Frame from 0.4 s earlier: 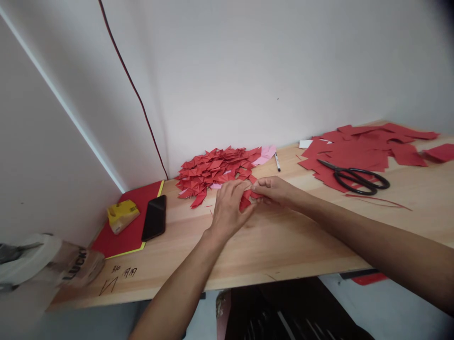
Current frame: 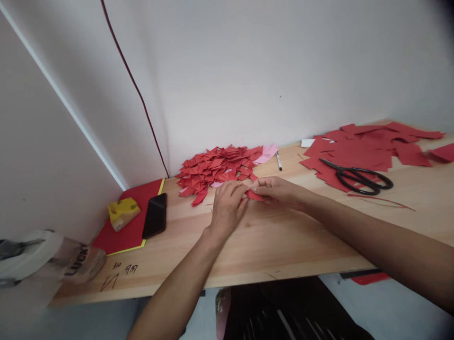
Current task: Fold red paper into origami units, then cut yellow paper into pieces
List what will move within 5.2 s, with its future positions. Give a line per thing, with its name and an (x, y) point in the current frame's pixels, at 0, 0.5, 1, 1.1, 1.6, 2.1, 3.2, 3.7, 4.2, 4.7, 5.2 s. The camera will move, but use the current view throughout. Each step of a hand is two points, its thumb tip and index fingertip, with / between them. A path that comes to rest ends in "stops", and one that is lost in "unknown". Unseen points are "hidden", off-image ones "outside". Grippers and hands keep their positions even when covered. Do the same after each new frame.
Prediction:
folded red paper origami unit: (253, 195) (253, 192) (249, 191) (248, 191) (248, 191) (248, 194) (245, 191) (248, 186) (246, 191) stops
left hand: (247, 197)/(250, 189) (246, 194)/(251, 190) (242, 192)/(246, 192) (243, 192)/(247, 192) (244, 192)/(249, 192) (245, 191)/(248, 196) (241, 188)/(245, 192) (244, 189)/(247, 195) (247, 189)/(250, 194) (246, 189)/(247, 199) (245, 191)/(246, 197)
right hand: (249, 190)/(256, 194) (250, 188)/(251, 188) (249, 190)/(247, 188) (250, 189)/(246, 188) (252, 188)/(248, 191) (249, 190)/(250, 192) (251, 187)/(249, 189) (256, 181)/(254, 185) (253, 188)/(251, 195) (249, 193)/(247, 197) (249, 191)/(248, 192)

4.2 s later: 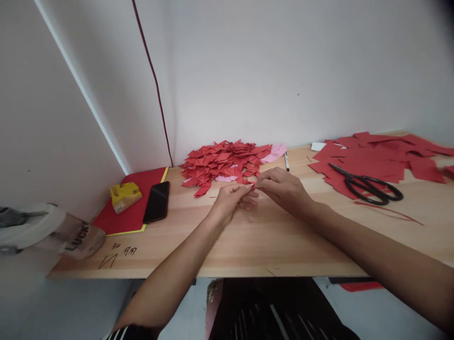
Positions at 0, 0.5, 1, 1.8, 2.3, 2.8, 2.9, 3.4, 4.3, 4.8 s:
left hand: (254, 185)/(255, 190) (252, 185)/(252, 195) (250, 187)/(251, 193) (252, 191)/(254, 193) (250, 192)/(251, 194) (250, 189)/(251, 191) (250, 188)/(251, 191) (251, 190)/(252, 191) (253, 194)/(251, 201) (253, 195)/(251, 203)
right hand: (260, 184)/(257, 191) (256, 189)/(252, 193) (255, 187)/(254, 188) (253, 187)/(258, 187) (252, 189)/(258, 187) (253, 185)/(257, 187) (253, 185)/(257, 186) (254, 187)/(260, 185) (254, 192)/(262, 195) (253, 191)/(262, 196)

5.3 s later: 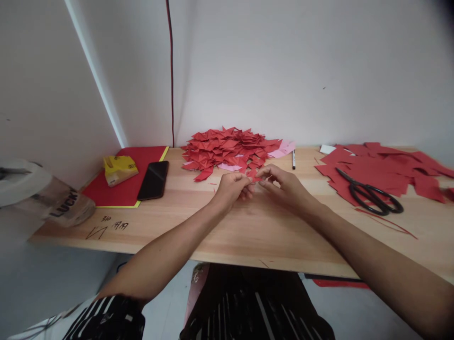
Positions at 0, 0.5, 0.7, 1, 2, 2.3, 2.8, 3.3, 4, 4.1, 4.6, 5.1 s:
left hand: (251, 180)/(251, 186) (255, 183)/(257, 188) (259, 185)/(258, 190) (258, 187)/(258, 191) (255, 189)/(254, 192) (255, 187)/(253, 191) (255, 190)/(255, 193) (254, 191)/(254, 194) (256, 185)/(253, 188) stops
right hand: (262, 181)/(258, 177) (260, 180)/(263, 181) (260, 181)/(263, 182) (260, 183)/(263, 182) (261, 187)/(265, 191) (259, 190)/(263, 189) (257, 188)/(264, 190) (260, 188)/(263, 193) (258, 187)/(263, 189) (259, 185)/(264, 185) (264, 181)/(262, 180) (261, 182)/(261, 180)

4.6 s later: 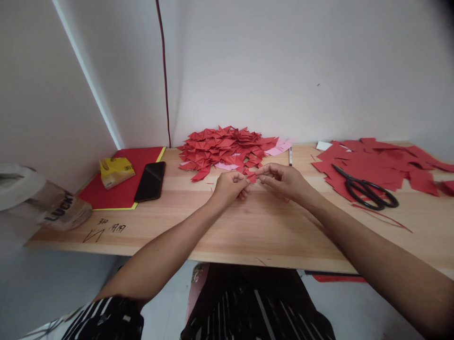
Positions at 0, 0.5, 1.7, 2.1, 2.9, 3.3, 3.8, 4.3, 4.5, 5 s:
right hand: (260, 179)/(258, 178) (258, 181)/(257, 179) (258, 182)/(255, 179) (259, 181)/(256, 182) (257, 179)/(257, 184) (255, 178)/(254, 184) (255, 180)/(254, 185) (255, 182)/(253, 187) stops

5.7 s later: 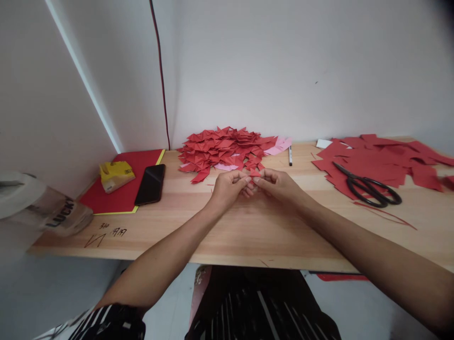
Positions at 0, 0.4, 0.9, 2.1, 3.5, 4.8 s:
left hand: (251, 178)/(251, 183) (252, 183)/(252, 183) (249, 185)/(251, 186) (248, 185)/(250, 186) (247, 186)/(248, 185) (249, 179)/(246, 181)

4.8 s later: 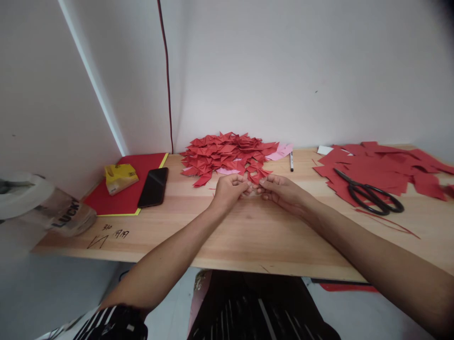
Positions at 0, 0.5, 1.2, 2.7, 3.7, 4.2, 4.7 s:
left hand: (251, 184)/(248, 185) (239, 175)/(237, 178) (235, 172)/(230, 174) (232, 183)/(232, 185) (229, 175)/(232, 177) (232, 179)/(235, 179) (271, 185)/(275, 190)
right hand: (258, 181)/(262, 186) (261, 178)/(267, 182) (260, 179)/(264, 179) (268, 185)/(276, 189) (323, 156)/(318, 152) (297, 168)/(295, 171) (283, 163)/(281, 168)

